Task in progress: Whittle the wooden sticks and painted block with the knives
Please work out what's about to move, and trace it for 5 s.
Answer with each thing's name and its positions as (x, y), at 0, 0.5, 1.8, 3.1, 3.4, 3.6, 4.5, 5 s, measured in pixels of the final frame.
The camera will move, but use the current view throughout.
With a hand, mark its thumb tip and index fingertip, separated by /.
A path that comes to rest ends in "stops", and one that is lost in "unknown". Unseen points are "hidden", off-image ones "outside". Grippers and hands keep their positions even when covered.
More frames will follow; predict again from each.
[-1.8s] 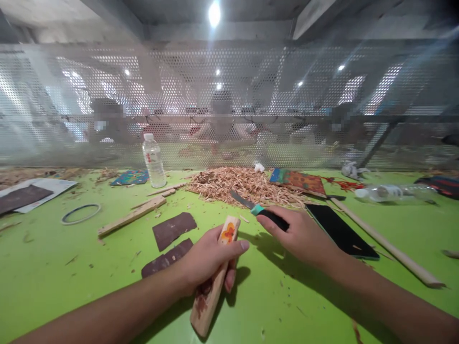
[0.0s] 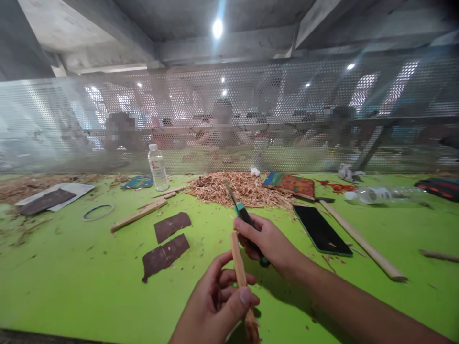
black and teal utility knife: (245, 218) (239, 219) (231, 255) (241, 223) (231, 238) (235, 231) (249, 218) (252, 220)
painted wooden block: (242, 281) (230, 291) (212, 305) (216, 298) (216, 298) (227, 294) (231, 269) (228, 240)
tapered carved wooden stick: (161, 199) (161, 199) (161, 199) (161, 199) (161, 199) (161, 199) (170, 191) (210, 237)
left hand: (251, 287)/(244, 260) (231, 276)/(236, 262) (226, 261)/(227, 290) (205, 250)/(227, 279) (217, 249)/(232, 298) (222, 250)/(236, 276) (180, 191)/(175, 189) (219, 252)/(227, 237)
right hand: (231, 220)/(241, 234) (228, 224)/(235, 233) (224, 270)/(242, 260) (225, 234)/(241, 242) (217, 248)/(219, 251) (222, 241)/(228, 251) (237, 218)/(244, 229) (238, 227)/(235, 225)

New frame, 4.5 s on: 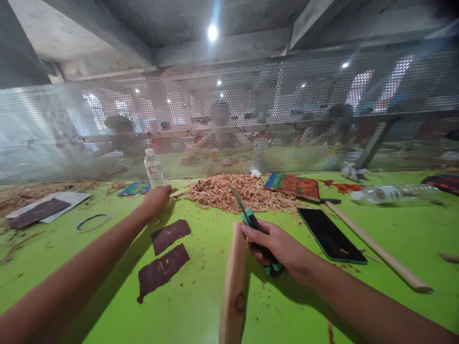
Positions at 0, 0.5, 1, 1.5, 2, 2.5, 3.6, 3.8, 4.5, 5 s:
black and teal utility knife: (252, 226) (256, 229) (253, 233) (248, 238) (248, 238) (249, 236) (248, 236) (248, 236) (264, 221) (262, 221)
painted wooden block: (235, 285) (230, 252) (228, 249) (225, 259) (226, 258) (226, 254) (227, 257) (226, 255) (249, 294) (252, 295)
tapered carved wooden stick: (168, 197) (189, 259) (194, 270) (187, 276) (185, 274) (189, 269) (186, 274) (187, 270) (202, 277) (219, 278)
left hand: (178, 197)/(174, 194) (220, 269)/(229, 250) (213, 275)/(223, 262) (213, 280)/(224, 268) (217, 278)/(228, 269) (218, 270)/(229, 259) (219, 275)/(228, 270) (218, 272)/(226, 263) (244, 244)/(249, 253) (246, 251)/(248, 252)
right hand: (239, 226)/(248, 237) (241, 238)/(237, 234) (242, 250)/(234, 239) (245, 255)/(235, 249) (243, 252)/(236, 248) (241, 247)/(237, 247) (243, 254)/(236, 249) (241, 248)/(236, 248) (243, 219)/(257, 236) (240, 221)/(255, 238)

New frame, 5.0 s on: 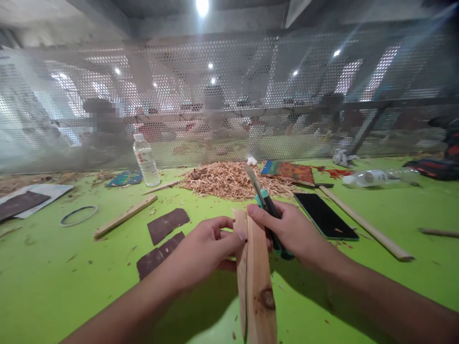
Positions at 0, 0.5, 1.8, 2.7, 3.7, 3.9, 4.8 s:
black and teal utility knife: (267, 204) (264, 209) (263, 207) (267, 204) (260, 271) (257, 274) (259, 275)
painted wooden block: (260, 277) (259, 282) (255, 264) (257, 242) (248, 243) stops
tapered carved wooden stick: (242, 265) (240, 270) (232, 257) (232, 248) (219, 233) (217, 234) (208, 222)
left hand: (252, 235)/(253, 236) (255, 236)/(260, 236) (233, 209)/(245, 226) (223, 204)/(236, 215) (208, 194)/(221, 199) (207, 196)/(220, 200) (198, 189)/(210, 192)
right hand: (245, 206)/(259, 222) (240, 213)/(259, 227) (241, 213)/(260, 224) (248, 206)/(266, 217) (246, 260)/(254, 291) (245, 268)/(256, 300) (245, 270)/(259, 305)

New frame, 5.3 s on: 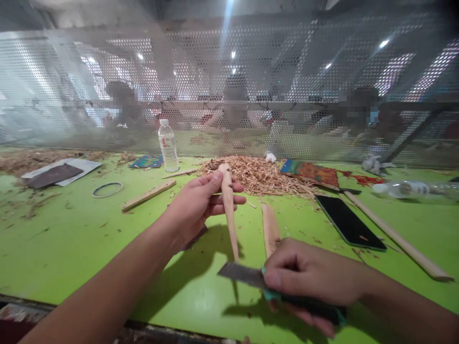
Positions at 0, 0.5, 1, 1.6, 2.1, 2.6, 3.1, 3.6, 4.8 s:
black and teal utility knife: (276, 288) (284, 251) (278, 274) (277, 273) (282, 288) (274, 276) (278, 314) (271, 279) (275, 284)
tapered carved wooden stick: (229, 208) (230, 208) (233, 210) (235, 213) (230, 211) (232, 218) (230, 216) (232, 221) (231, 221)
left hand: (222, 176)/(236, 181) (229, 168)/(237, 180) (229, 170)/(239, 180) (226, 179)/(239, 184) (223, 178)/(234, 184) (226, 183)/(238, 187) (225, 183)/(236, 188) (229, 185)/(241, 190) (226, 183)/(237, 187)
right hand: (261, 280)/(277, 314) (274, 233)/(277, 276) (266, 260)/(277, 301) (265, 259)/(274, 301) (268, 278)/(280, 315) (262, 269)/(272, 303) (265, 301)/(280, 338) (257, 271)/(268, 305) (259, 291)/(277, 325)

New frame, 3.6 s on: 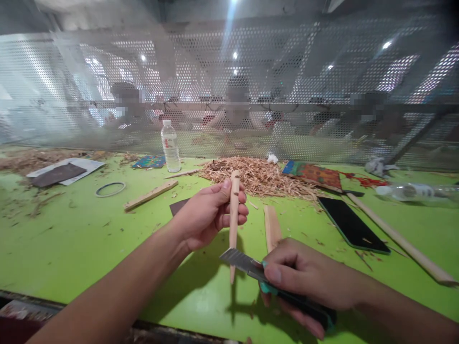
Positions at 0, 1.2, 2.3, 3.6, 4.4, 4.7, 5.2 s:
black and teal utility knife: (273, 280) (277, 285) (284, 304) (272, 268) (294, 300) (293, 301) (283, 299)
tapered carved wooden stick: (234, 222) (233, 221) (228, 209) (232, 209) (232, 208) (234, 209) (227, 217)
left hand: (231, 186)/(243, 190) (228, 184)/(239, 187) (223, 173)/(235, 180) (229, 170)/(241, 179) (230, 166)/(239, 177) (227, 170)/(240, 179) (231, 168)/(236, 190)
right hand: (259, 272)/(270, 307) (261, 292)/(279, 327) (266, 314)/(289, 341) (260, 258)/(265, 288) (281, 295)/(298, 327) (285, 303)/(304, 324) (277, 309)/(291, 323)

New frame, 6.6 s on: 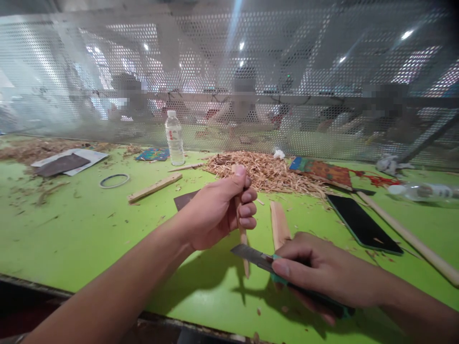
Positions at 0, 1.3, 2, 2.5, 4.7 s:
black and teal utility knife: (283, 270) (291, 314) (283, 317) (279, 318) (289, 203)
tapered carved wooden stick: (242, 220) (236, 207) (241, 203) (240, 205) (193, 165)
left hand: (248, 169)/(250, 189) (225, 164)/(258, 173) (231, 162)/(264, 164) (235, 161)/(266, 164) (172, 256)/(180, 235)
right hand: (268, 275)/(302, 295) (279, 312)/(310, 335) (281, 331)/(320, 328) (281, 343)/(322, 327) (277, 215)/(286, 214)

